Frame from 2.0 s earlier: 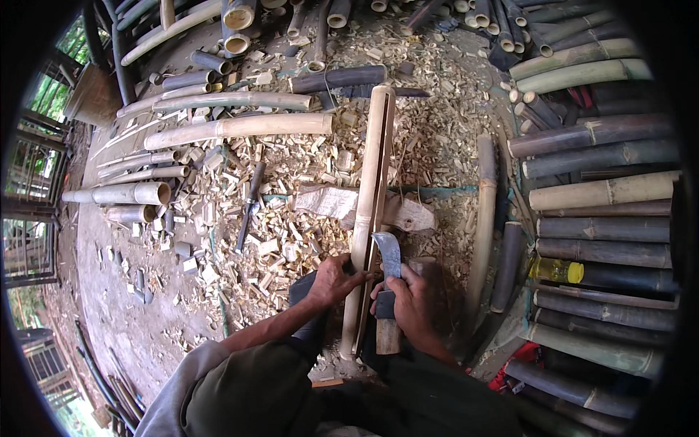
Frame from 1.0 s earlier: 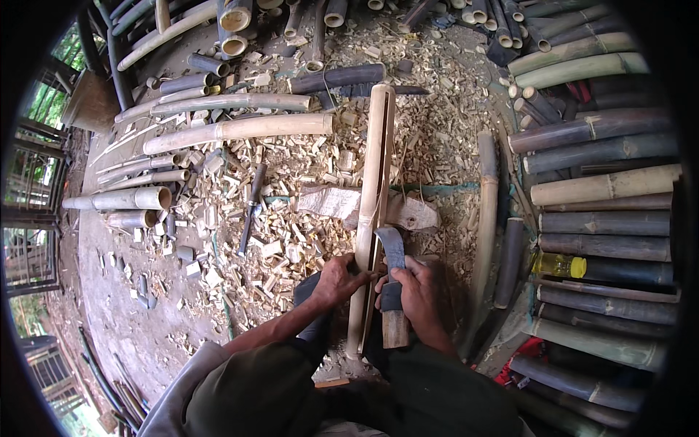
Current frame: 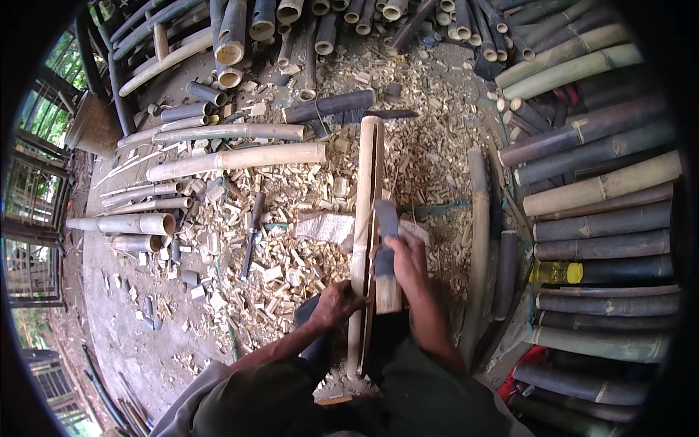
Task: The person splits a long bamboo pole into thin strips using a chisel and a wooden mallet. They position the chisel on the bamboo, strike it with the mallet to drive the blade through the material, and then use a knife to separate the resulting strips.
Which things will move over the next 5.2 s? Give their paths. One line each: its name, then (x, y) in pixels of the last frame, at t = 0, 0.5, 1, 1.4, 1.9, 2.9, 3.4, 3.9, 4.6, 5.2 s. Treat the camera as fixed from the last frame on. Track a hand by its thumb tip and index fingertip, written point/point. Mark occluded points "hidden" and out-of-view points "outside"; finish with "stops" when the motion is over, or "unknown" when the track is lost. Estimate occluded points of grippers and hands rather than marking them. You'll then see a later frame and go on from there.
curved knife with a wrapped wooden handle: (386, 257) (402, 165) (394, 308) (387, 303) (387, 291) (402, 222) (387, 306) (386, 296) (387, 287) (390, 227)
left hand: (368, 303)/(354, 296) (371, 303)/(360, 294) (372, 301)/(364, 281) (375, 299)/(357, 280) (373, 298)/(352, 282) (370, 302)/(366, 283) (371, 301)/(363, 286) (373, 302)/(357, 291) stops
right hand: (389, 236)/(381, 237) (402, 146)/(397, 146) (395, 300)/(391, 307) (385, 302)/(387, 291) (384, 274)/(388, 280) (404, 198)/(393, 202) (384, 301)/(385, 302) (378, 275)/(381, 280) (386, 269)/(385, 277) (388, 205)/(389, 218)

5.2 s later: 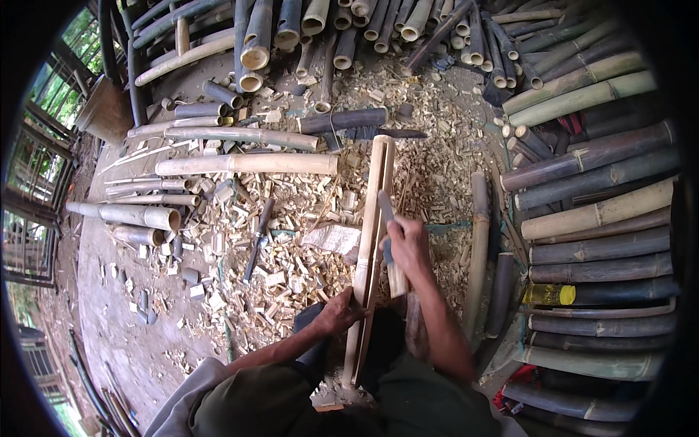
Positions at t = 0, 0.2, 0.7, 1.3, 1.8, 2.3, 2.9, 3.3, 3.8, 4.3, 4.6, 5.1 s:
pale bamboo pole with a long slot: (369, 257) (366, 258) (368, 260) (363, 262) (362, 264) (365, 263) (366, 262) (365, 264) (365, 267) (366, 263) (369, 263) (389, 162)
curved knife with a wrapped wooden handle: (391, 243) (393, 187) (392, 318) (388, 317) (389, 302) (400, 203) (390, 319) (391, 275) (403, 195) (384, 315) (428, 237) (467, 270)
left hand: (369, 314)/(353, 303) (366, 313)/(350, 300) (374, 314)/(356, 293) (372, 318)/(350, 302) (371, 318)/(349, 303) (370, 322)/(350, 304) (366, 320)/(363, 301) (367, 319)/(360, 299) (363, 320)/(363, 301) (366, 313)/(360, 301) (371, 313)/(363, 295) (391, 259)/(376, 184)
right hand: (390, 221)/(390, 233) (393, 165)/(390, 180) (394, 305)/(387, 296) (385, 301)/(377, 299) (392, 287)/(383, 283) (402, 186)/(396, 186) (394, 304)/(384, 298) (397, 256)/(387, 256) (403, 176)/(395, 177) (384, 308)/(385, 308) (431, 226)/(430, 231) (473, 256)/(460, 235)

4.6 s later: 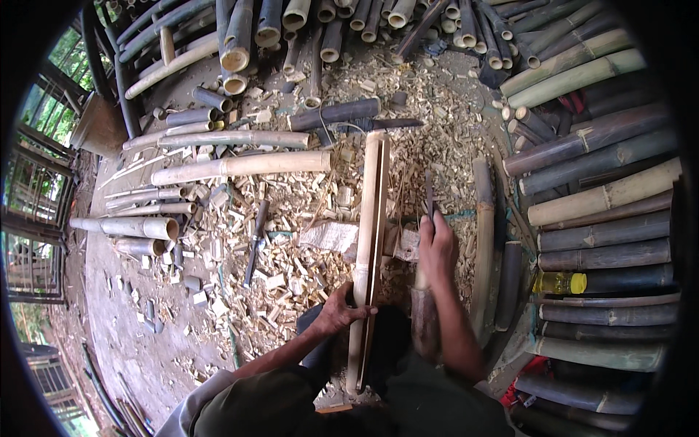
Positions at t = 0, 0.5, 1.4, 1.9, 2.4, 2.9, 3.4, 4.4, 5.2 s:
pale bamboo pole with a long slot: (368, 260) (374, 155) (408, 343) (403, 323) (366, 250) (329, 194) (312, 201) (271, 266) (274, 399)
curved knife with a wrapped wooden handle: (427, 229) (465, 262) (593, 375) (574, 375) (452, 337) (396, 312) (386, 319) (504, 298) (620, 234)
left hand: (373, 312)/(364, 293) (382, 258)/(362, 179) unknown
right hand: (429, 218)/(429, 223) (472, 250)/(458, 227) unknown

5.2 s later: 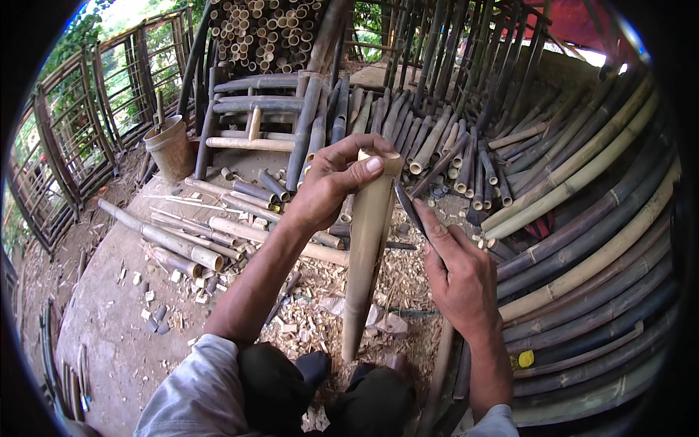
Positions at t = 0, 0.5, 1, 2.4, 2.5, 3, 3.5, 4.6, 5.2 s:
pale bamboo pole with a long slot: (362, 275) (359, 268) (346, 259) (286, 264) (282, 262) (401, 271) (458, 323) (449, 328) (449, 328)
curved knife with a wrapped wooden handle: (435, 243) (407, 263) (369, 303) (413, 301) (415, 300) (415, 310) stops
pale uncut bamboo pole: (273, 240) (273, 240) (273, 240) (273, 240) (273, 240) (273, 240) (273, 240) (280, 268) (365, 311)
left hand: (381, 162)/(389, 149) (379, 156)/(386, 145) (342, 136)/(350, 132) (274, 148)/(272, 144) (261, 147)/(264, 143) (325, 199)/(331, 197) (339, 295)/(343, 296) (297, 279)/(294, 273) (363, 344)/(354, 335)
right hand: (434, 254)/(422, 201) (414, 281)/(401, 237) (387, 316)/(368, 286) (411, 310)/(419, 295) (402, 312)/(415, 296) (393, 369)/(409, 355) (441, 388)/(460, 383) (377, 361)/(381, 353) (371, 339)/(373, 339)

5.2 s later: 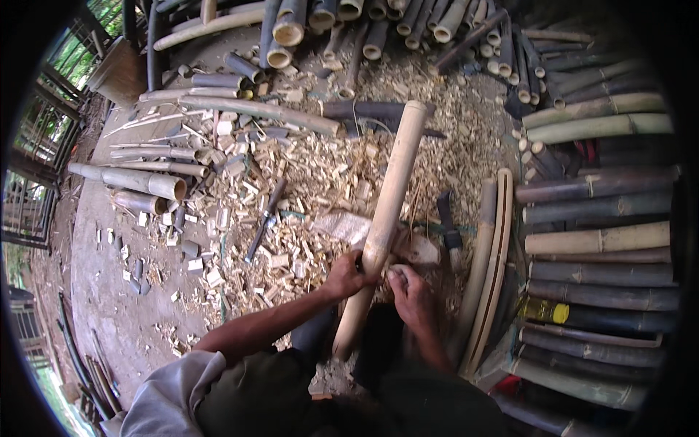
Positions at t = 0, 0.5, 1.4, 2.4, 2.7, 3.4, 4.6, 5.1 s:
chisel with a wooden handle: (265, 219) (265, 219) (268, 193) (442, 228) (444, 228) (440, 239) (439, 240) (430, 234)
thick wooden club mallet: hidden hidden (416, 319) (484, 286) (486, 286) (542, 263) (508, 168) (569, 141)
left hand: (380, 279)/(368, 261) (377, 272)/(372, 259) (278, 194)/(264, 189) (467, 237)/(458, 241) (468, 240)/(458, 243) (458, 243)/(449, 241) (448, 225)/(443, 226) (439, 227)/(445, 210)
right hand: (391, 275)/(394, 271) (377, 263)/(388, 278) (402, 345)/(426, 338) (461, 324)/(466, 300) (466, 323)/(465, 302) (516, 312)/(540, 271) (502, 214)/(527, 173) (541, 188)/(561, 160)

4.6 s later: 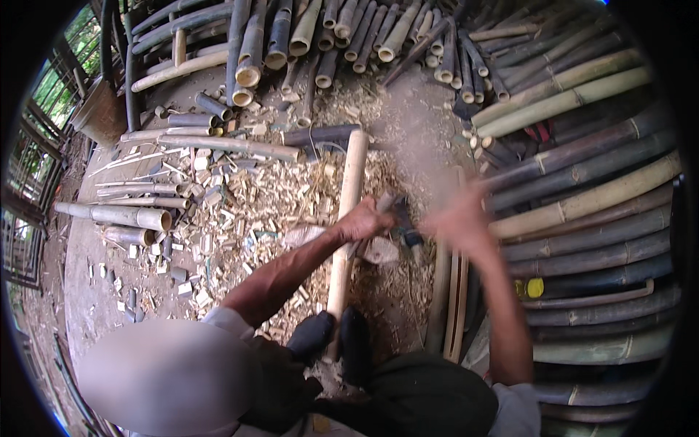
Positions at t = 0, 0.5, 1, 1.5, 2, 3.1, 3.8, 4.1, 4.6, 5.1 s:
chisel with a wooden handle: (369, 224) (369, 224) (363, 299) (370, 297) (373, 268) (369, 272) (370, 280) (366, 280) (361, 274) (370, 322)
thick wooden club mallet: (426, 158) (479, 122) (475, 174) (464, 211) (453, 223) (446, 233) (469, 219) (403, 227) (399, 220) (423, 218)
left hand: (396, 221)/(392, 223) (390, 225)/(393, 210) (371, 309)/(377, 299) (381, 297)/(381, 289) (393, 273)/(381, 268) (400, 272)/(386, 278) (395, 289)/(393, 286) (389, 287)/(386, 288) (385, 280)/(380, 282) (371, 337)/(369, 335)
right hand: (431, 198)/(448, 159) (460, 167)/(479, 141) (455, 213)/(468, 186) (452, 245)/(459, 224) (442, 256)/(450, 234) (434, 264)/(440, 249) (459, 262)/(468, 234) (424, 274)/(433, 231) (423, 272)/(430, 222) (425, 270)/(435, 230)

